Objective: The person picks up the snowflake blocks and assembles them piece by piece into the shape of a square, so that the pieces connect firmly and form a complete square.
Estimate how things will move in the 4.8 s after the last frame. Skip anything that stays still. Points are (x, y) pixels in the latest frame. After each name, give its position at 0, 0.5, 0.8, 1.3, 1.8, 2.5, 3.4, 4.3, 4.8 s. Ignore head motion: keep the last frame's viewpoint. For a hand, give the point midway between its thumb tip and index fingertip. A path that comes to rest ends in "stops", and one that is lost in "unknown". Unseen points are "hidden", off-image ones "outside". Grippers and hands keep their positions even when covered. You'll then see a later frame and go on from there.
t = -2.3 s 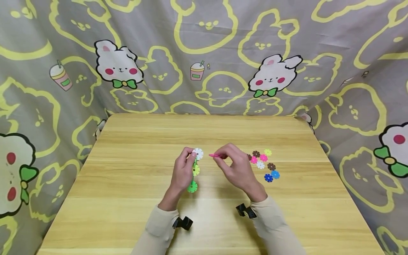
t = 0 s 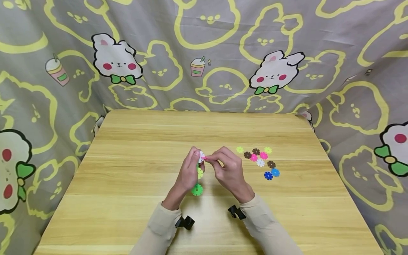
dark blue snowflake block: (268, 175) (268, 175) (268, 175) (268, 175) (268, 175) (267, 175) (266, 174) (268, 173) (242, 161)
left hand: (201, 156) (199, 151) (201, 150) (198, 150) stops
right hand: (208, 160) (209, 157) (208, 158) (220, 157) (262, 165) (266, 176) (266, 176) (268, 178) (243, 162)

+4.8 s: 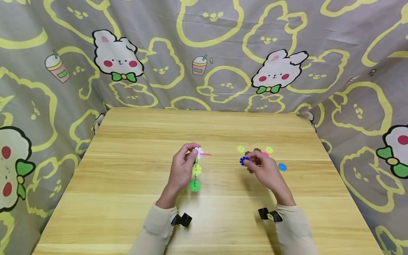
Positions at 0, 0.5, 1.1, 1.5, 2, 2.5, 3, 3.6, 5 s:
chain of linked snowflake blocks: (197, 169) (197, 170) (201, 171) (202, 172) (201, 172) (201, 174) (196, 165) (191, 162) (193, 162)
dark blue snowflake block: (244, 161) (217, 156) (217, 156) (217, 157) (217, 157) (214, 155) (211, 155) stops
left hand: (199, 149) (198, 150) (202, 152) (204, 154) (203, 153) (206, 153) (211, 156) (205, 153) (207, 153)
right hand: (245, 162) (219, 155) (217, 156) (218, 157) (217, 157) (216, 154) (214, 154) (250, 156) (264, 169)

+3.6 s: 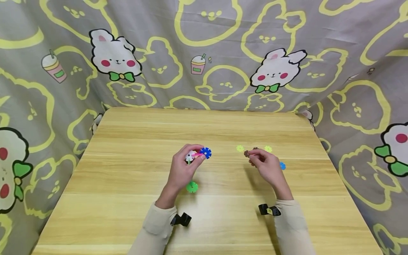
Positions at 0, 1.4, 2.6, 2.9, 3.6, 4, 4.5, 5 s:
white snowflake block: hidden (262, 165) (224, 155) (222, 156) (220, 158) stops
right hand: (249, 156) (263, 168) (221, 158) stops

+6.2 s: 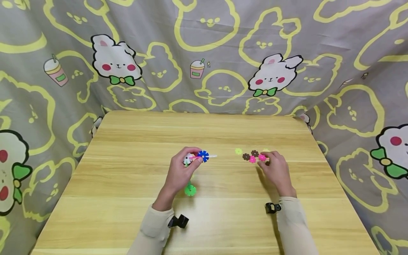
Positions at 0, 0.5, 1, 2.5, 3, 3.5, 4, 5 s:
chain of linked snowflake blocks: (187, 164) (188, 164) (187, 164) (187, 165) (187, 164) (189, 164) (190, 165) (205, 178)
pink snowflake block: (195, 157) (196, 157) (195, 157) (195, 158) (196, 158) (197, 158) (198, 159) (203, 173)
dark blue snowflake block: (203, 156) (204, 156) (203, 156) (204, 156) (204, 157) (205, 157) (206, 158) (207, 167)
light blue snowflake block: hidden (279, 168) (279, 168) (229, 154) (222, 156) (222, 156) (221, 158) (217, 154)
right hand: (261, 158) (278, 166) (281, 169) (229, 154) (221, 154) stops

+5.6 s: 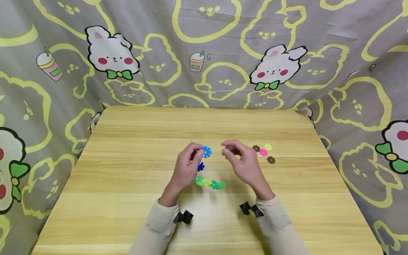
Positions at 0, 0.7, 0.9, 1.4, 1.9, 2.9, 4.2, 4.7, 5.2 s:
dark blue snowflake block: (200, 166) (193, 163) (193, 163) (192, 164) (194, 164) (195, 165) stops
white snowflake block: (204, 159) (193, 155) (192, 155) (192, 156) (194, 157) stops
light blue snowflake block: (206, 152) (196, 147) (196, 147) (196, 148) (198, 149) stops
brown snowflake block: (271, 159) (271, 159) (271, 159) (270, 159) (268, 160) (214, 150) (206, 152) stops
left hand: (205, 152) (194, 147) (194, 147) (194, 149) (196, 149) stops
right hand: (224, 148) (277, 147) (275, 153) (274, 159) (271, 161) (217, 152) (208, 156) stops

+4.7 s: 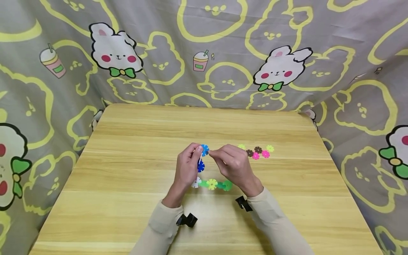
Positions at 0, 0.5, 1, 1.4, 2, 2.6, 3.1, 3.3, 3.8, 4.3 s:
chain of linked snowflake blocks: (203, 183) (202, 183) (199, 181) (196, 179) (195, 180) (196, 181) (195, 181) (195, 181) (199, 182) (201, 183)
dark blue snowflake block: (200, 166) (199, 168) (194, 165) (190, 164) (189, 165) (191, 166) (190, 166) (190, 166) (194, 167) (195, 168)
white snowflake block: (201, 158) (199, 159) (194, 157) (190, 155) (189, 156) (190, 158) (190, 158) (189, 158) (193, 159) (195, 159)
light blue snowflake block: (204, 150) (202, 151) (197, 149) (193, 147) (192, 148) (193, 150) (193, 150) (192, 150) (197, 151) (198, 151)
brown snowflake block: (211, 153) (210, 154) (205, 151) (200, 149) (200, 150) (202, 151) (201, 152) (201, 152) (205, 153) (206, 153)
brown snowflake block: (250, 152) (250, 152) (250, 152) (250, 152) (250, 152) (249, 152) (249, 153) (249, 153) (237, 151) (220, 152)
left hand: (203, 149) (201, 151) (195, 149) (190, 147) (190, 148) (191, 149) (191, 149) (190, 150) (195, 151) (196, 150)
right hand: (210, 155) (211, 155) (229, 148) (248, 145) (256, 150) (251, 153) (251, 153) (250, 154) (238, 151) (221, 153)

